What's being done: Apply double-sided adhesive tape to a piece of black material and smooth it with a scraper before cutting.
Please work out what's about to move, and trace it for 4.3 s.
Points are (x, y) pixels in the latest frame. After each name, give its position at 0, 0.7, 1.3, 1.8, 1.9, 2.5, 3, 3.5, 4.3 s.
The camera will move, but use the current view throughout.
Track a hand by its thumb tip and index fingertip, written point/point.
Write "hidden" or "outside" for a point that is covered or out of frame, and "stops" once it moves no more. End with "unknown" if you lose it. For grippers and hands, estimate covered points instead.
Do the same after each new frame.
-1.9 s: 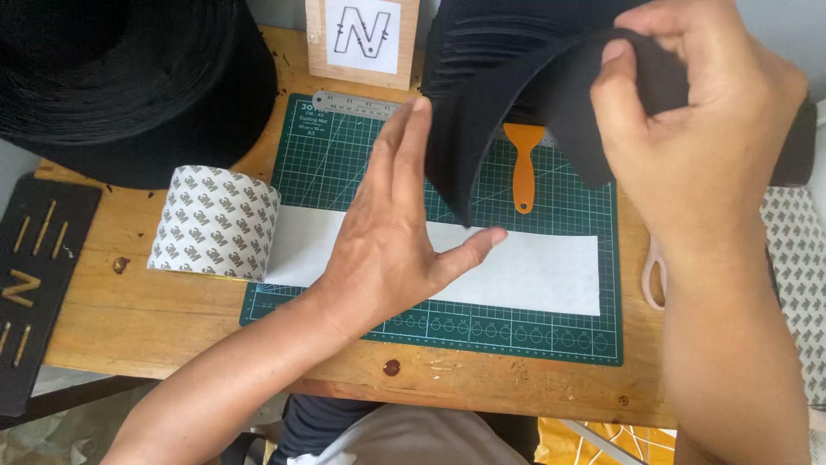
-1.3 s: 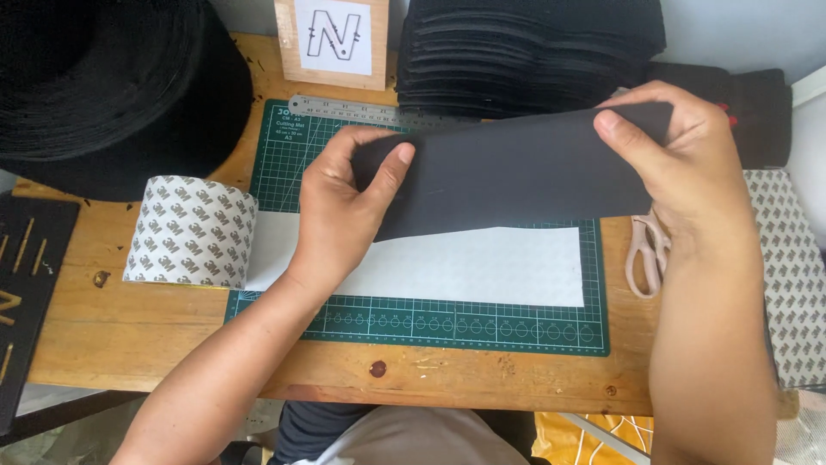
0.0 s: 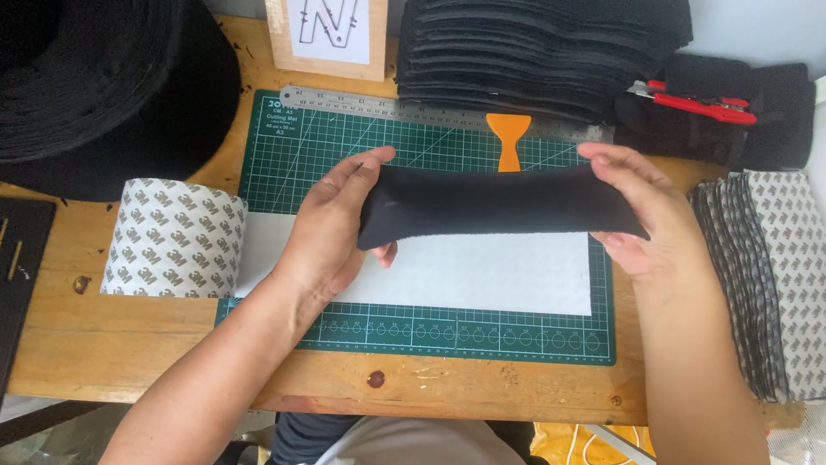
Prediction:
black rectangular fabric piece: (501, 203) (498, 187) (495, 199) (489, 187) (491, 179) (492, 146) (492, 174) (494, 154) (502, 181)
left hand: (374, 159)/(398, 154) (364, 149)/(390, 144) (361, 143)/(364, 180) (363, 145)/(364, 133) (360, 147)/(363, 129) (343, 146)/(366, 155) (334, 124)/(360, 145) (365, 153)/(366, 148) (363, 192)/(362, 183)
right hand: (592, 166)/(587, 150) (627, 159)/(627, 187) (625, 145)/(614, 169) (591, 154)/(585, 153) (599, 167)/(588, 145) (621, 169)/(621, 168) (615, 174)/(601, 149) (605, 185)/(613, 169) (619, 209)/(629, 204)

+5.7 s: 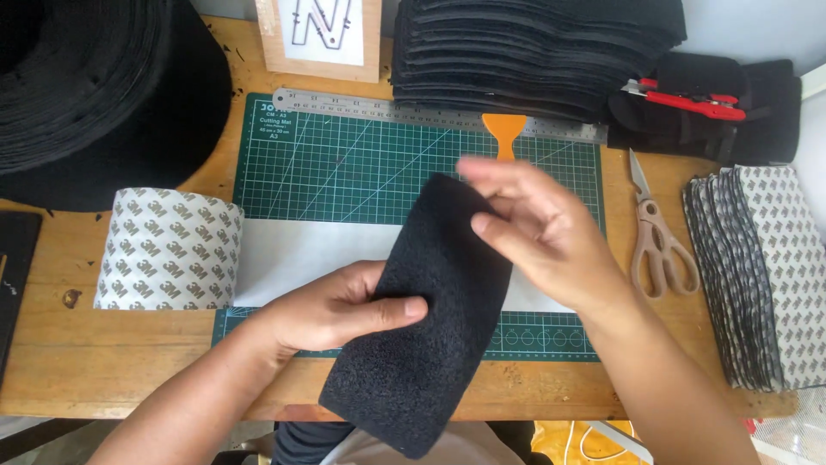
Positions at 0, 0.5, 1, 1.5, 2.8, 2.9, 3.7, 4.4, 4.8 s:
black rectangular fabric piece: (426, 314) (398, 207) (458, 228) (479, 223) (473, 224) (475, 226) (494, 233) (477, 245) (480, 257)
left hand: (418, 311)/(433, 319) (359, 205)/(360, 161) (357, 199)/(343, 193) (363, 197)/(349, 175) (355, 184)/(349, 175) (354, 185)/(346, 172) (384, 221)/(377, 177) (363, 255)/(351, 240) (368, 267)/(358, 244)
right hand: (475, 226)/(464, 168) (466, 280)/(462, 251) (545, 256)/(541, 221) (579, 222)/(588, 199) (593, 210)/(598, 198) (594, 209)/(596, 195) (606, 249)/(605, 217) (597, 283)/(598, 259) (597, 286)/(602, 284)

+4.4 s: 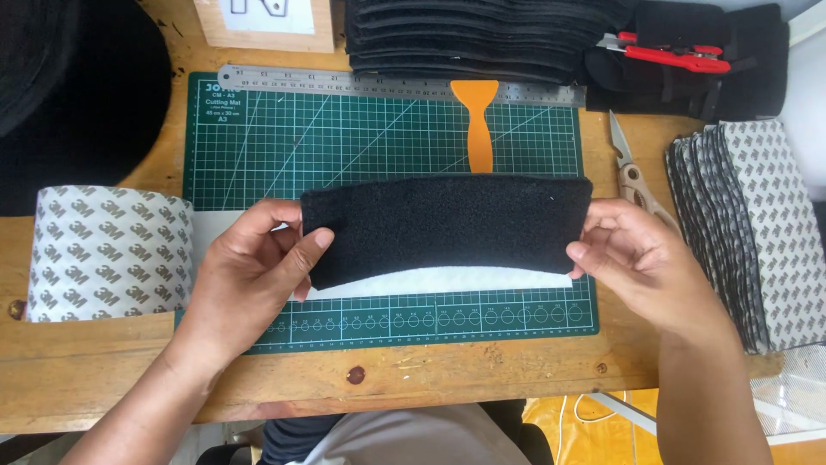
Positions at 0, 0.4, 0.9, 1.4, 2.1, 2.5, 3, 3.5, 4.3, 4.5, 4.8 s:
black rectangular fabric piece: (447, 225) (451, 237) (453, 241) (451, 245) stops
left hand: (323, 244)/(308, 228) (330, 256)/(317, 232) (335, 278)/(321, 260) (342, 284)/(319, 279) (350, 289)/(331, 277) (351, 290)/(332, 276) (351, 289)/(335, 271) stops
right hand: (575, 257)/(575, 231) (576, 259)/(581, 256) (580, 272)/(579, 258) (573, 273)/(573, 260) (574, 273)/(573, 252) (571, 275)/(570, 252) stops

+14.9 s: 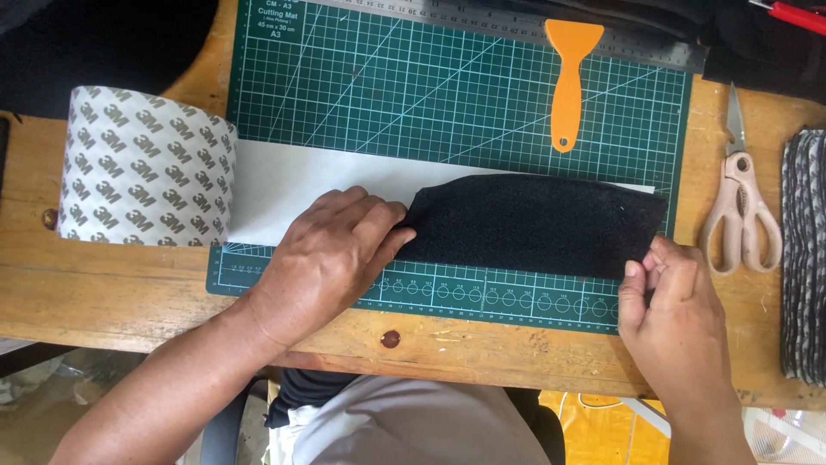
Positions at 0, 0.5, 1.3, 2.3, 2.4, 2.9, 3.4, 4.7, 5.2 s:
left hand: (412, 236)/(399, 217) (413, 236)/(399, 219) (414, 237)/(402, 223) (413, 236)/(406, 222) (413, 236)/(406, 222) (409, 234)/(409, 222) stops
right hand: (633, 270)/(660, 245) (633, 271)/(660, 245) (634, 271)/(659, 244) (635, 270)/(660, 243) (635, 270)/(660, 245) (636, 269)/(659, 243) (635, 269)/(661, 239) (639, 284)/(620, 246) (638, 284)/(618, 247)

